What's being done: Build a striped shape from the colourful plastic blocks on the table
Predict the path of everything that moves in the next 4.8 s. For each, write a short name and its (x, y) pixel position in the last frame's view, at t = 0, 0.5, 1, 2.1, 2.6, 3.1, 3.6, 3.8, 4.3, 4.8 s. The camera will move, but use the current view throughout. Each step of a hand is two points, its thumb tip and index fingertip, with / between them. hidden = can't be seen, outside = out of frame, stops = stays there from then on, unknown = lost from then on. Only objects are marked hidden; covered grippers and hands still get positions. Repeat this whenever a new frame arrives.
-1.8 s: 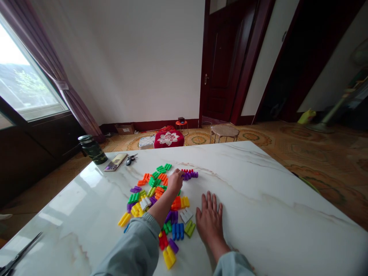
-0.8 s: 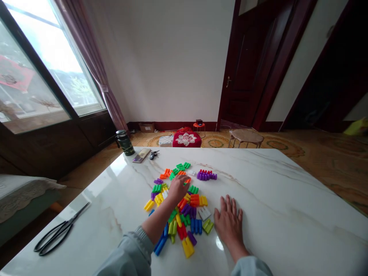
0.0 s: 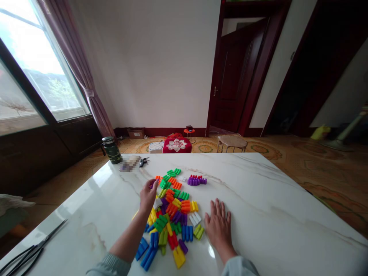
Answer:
purple plastic block: (152, 185) (166, 232) (179, 253) (208, 189) (205, 184) stops
left hand: (157, 182)/(157, 182) (168, 224)/(168, 225) (179, 253)/(178, 250) (167, 246)/(169, 226) (167, 246)/(169, 225) (167, 246)/(169, 225) (167, 249)/(169, 226) stops
right hand: (209, 215)/(212, 203) (208, 217)/(208, 205) (180, 255)/(178, 240) (210, 192)/(210, 187) (207, 187)/(208, 184) (206, 187)/(207, 186) (205, 197)/(205, 193) (204, 204)/(203, 201) (202, 215)/(201, 212) (201, 216)/(200, 214)

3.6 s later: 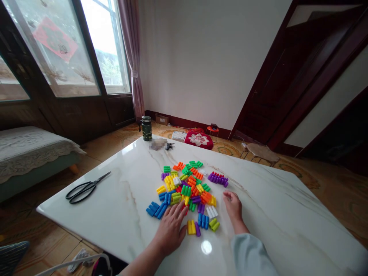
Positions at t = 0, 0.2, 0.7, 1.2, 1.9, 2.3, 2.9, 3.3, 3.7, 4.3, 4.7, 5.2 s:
purple plastic block: hidden hidden hidden (179, 188) (179, 188) (180, 184) (203, 193) (227, 222) (225, 219) (222, 196) (221, 193) (219, 190)
right hand: (225, 196)/(225, 193) (223, 202)/(222, 199) (220, 211)/(219, 208) (219, 212)/(218, 210) (184, 182)/(184, 181) (178, 185)/(179, 182) (205, 192)/(203, 188) (237, 226)/(224, 207) (225, 224)/(224, 212) (226, 194)/(226, 193) (218, 195)/(222, 194) (222, 191)/(220, 189)

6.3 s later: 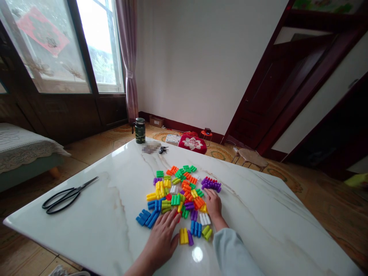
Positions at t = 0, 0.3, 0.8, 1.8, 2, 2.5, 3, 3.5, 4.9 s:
purple plastic block: (156, 181) (156, 181) (156, 181) (153, 185) (156, 184) (188, 194) (197, 199) (216, 196) (211, 188)
yellow plastic block: (160, 189) (160, 189) (160, 189) hidden hidden (191, 204) (195, 216) (196, 219) (196, 219)
right hand: (210, 196)/(203, 189) (209, 196)/(203, 189) (204, 189)/(200, 187) (149, 189)/(150, 184) (151, 188)/(152, 182) (192, 194)/(192, 188) (194, 200)/(196, 195) (215, 199)/(214, 195) (211, 199)/(209, 192)

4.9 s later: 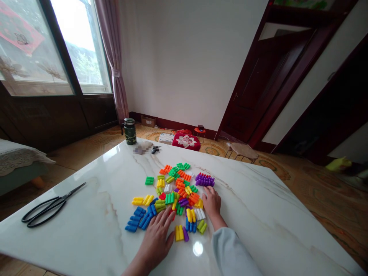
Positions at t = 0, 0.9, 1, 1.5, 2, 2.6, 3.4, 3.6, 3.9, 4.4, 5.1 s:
purple plastic block: (184, 202) (184, 202) (184, 202) (180, 204) (212, 197) (213, 187) stops
right hand: (205, 194)/(204, 188) (194, 196)/(191, 194) (188, 202)/(183, 199) (181, 205)/(178, 202) (212, 199)/(212, 196) (214, 190)/(215, 189) (213, 188)/(214, 190) (213, 190)/(212, 191) (210, 198)/(209, 198) (186, 216)/(190, 205) (184, 205)/(186, 196)

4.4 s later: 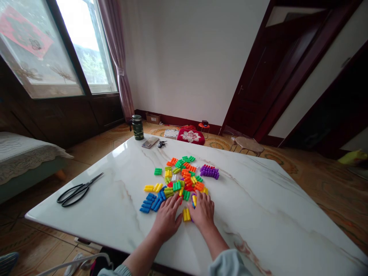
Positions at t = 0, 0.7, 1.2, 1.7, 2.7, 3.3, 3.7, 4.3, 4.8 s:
purple plastic block: (193, 193) (191, 189) (215, 189) (205, 176) (204, 174) (204, 174) hidden hidden hidden
right hand: (192, 201)/(195, 192) (190, 191)/(192, 184) (213, 187)/(213, 187) (204, 178)/(204, 176) (207, 180)/(204, 178) (199, 178)/(197, 179) (184, 184)/(180, 177) (183, 181)/(178, 177) (179, 182)/(171, 177)

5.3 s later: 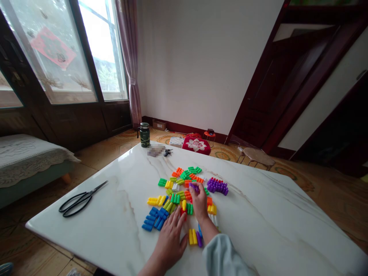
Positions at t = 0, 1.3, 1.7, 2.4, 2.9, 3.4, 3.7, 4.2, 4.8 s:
purple plastic block: (195, 188) (225, 198) (225, 197) (223, 193) stops
right hand: (193, 188)/(192, 185) (226, 202)/(226, 197) (228, 200)/(232, 199) (225, 201)/(224, 197) (224, 202)/(223, 196) (219, 202)/(217, 195) (218, 202)/(215, 195) (220, 202)/(214, 195) (215, 219)/(219, 207)

